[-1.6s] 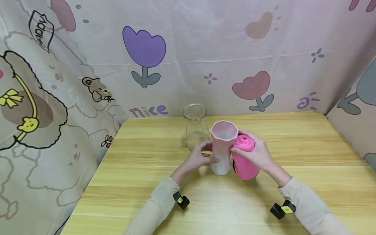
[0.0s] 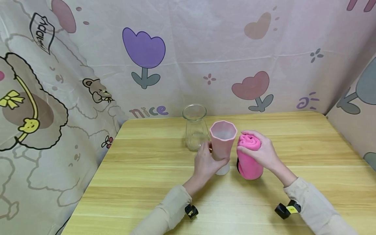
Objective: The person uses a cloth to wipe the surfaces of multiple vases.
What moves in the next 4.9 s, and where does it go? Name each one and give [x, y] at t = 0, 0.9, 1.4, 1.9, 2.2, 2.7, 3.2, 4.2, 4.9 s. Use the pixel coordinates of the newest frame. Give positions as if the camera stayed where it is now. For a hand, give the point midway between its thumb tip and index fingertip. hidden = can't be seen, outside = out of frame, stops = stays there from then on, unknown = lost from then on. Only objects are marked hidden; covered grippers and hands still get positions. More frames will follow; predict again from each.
rolled pink cloth: [250, 157] [251, 160] [250, 161] [247, 151] [247, 148] [244, 162] [249, 173] [248, 154] [246, 152]
right hand: [238, 140] [238, 144] [236, 145] [236, 135] [235, 134] [227, 149] [223, 161] [232, 139] [232, 138]

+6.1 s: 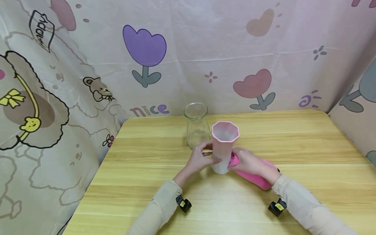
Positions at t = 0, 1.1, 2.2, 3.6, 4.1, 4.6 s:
rolled pink cloth: [254, 171] [250, 154] [253, 154] [254, 158] [252, 148] [249, 155]
right hand: [224, 163] [233, 137] [239, 137] [239, 141] [240, 134] [234, 141]

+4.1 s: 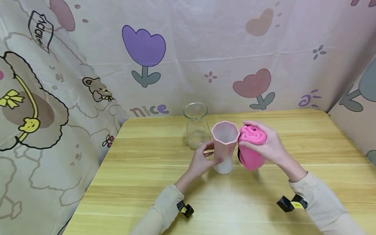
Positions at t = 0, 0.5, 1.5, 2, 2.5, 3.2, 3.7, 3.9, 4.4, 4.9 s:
rolled pink cloth: [251, 148] [249, 155] [257, 174] [250, 161] [251, 151] [248, 164] [252, 170] [254, 171] [257, 176] [253, 167]
right hand: [239, 134] [233, 141] [226, 163] [232, 148] [237, 135] [230, 148] [227, 155] [226, 157] [226, 166] [228, 153]

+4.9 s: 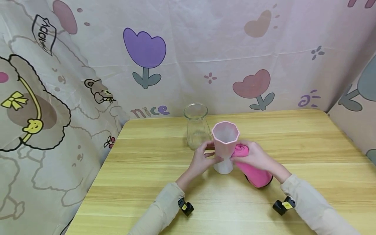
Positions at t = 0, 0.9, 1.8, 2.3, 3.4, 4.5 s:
rolled pink cloth: [253, 166] [254, 153] [256, 155] [255, 158] [249, 153] [256, 173]
right hand: [228, 153] [241, 135] [242, 136] [240, 140] [234, 138] [228, 163]

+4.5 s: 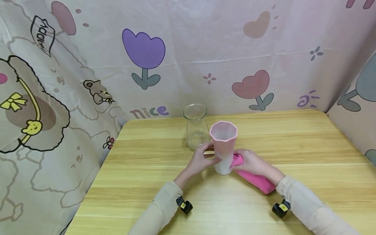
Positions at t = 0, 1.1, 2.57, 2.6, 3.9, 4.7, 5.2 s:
pink and white faceted vase: [223, 148] [223, 147] [223, 147] [223, 147] [223, 147] [224, 146] [229, 140]
rolled pink cloth: [255, 173] [250, 153] [253, 168] [253, 170] [252, 157] [256, 149] [266, 153]
left hand: [216, 152] [216, 152] [216, 152] [216, 152] [216, 152] [217, 151] [222, 145]
right hand: [227, 163] [233, 136] [227, 156] [227, 157] [231, 142] [245, 131] [253, 135]

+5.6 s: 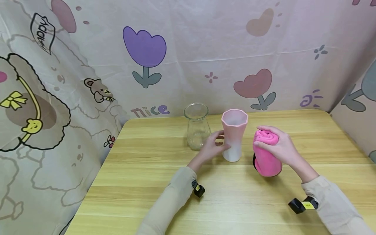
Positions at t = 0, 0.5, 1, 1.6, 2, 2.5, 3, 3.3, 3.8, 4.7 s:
pink and white faceted vase: [234, 135] [238, 129] [240, 125] stops
left hand: [227, 139] [231, 133] [233, 129] [233, 127] [224, 133] [207, 137] [189, 134] [183, 128] [191, 127] [195, 134]
right hand: [254, 135] [254, 136] [254, 137] [252, 138] [254, 138] [254, 140] [255, 140] [255, 140] [254, 142] [253, 143]

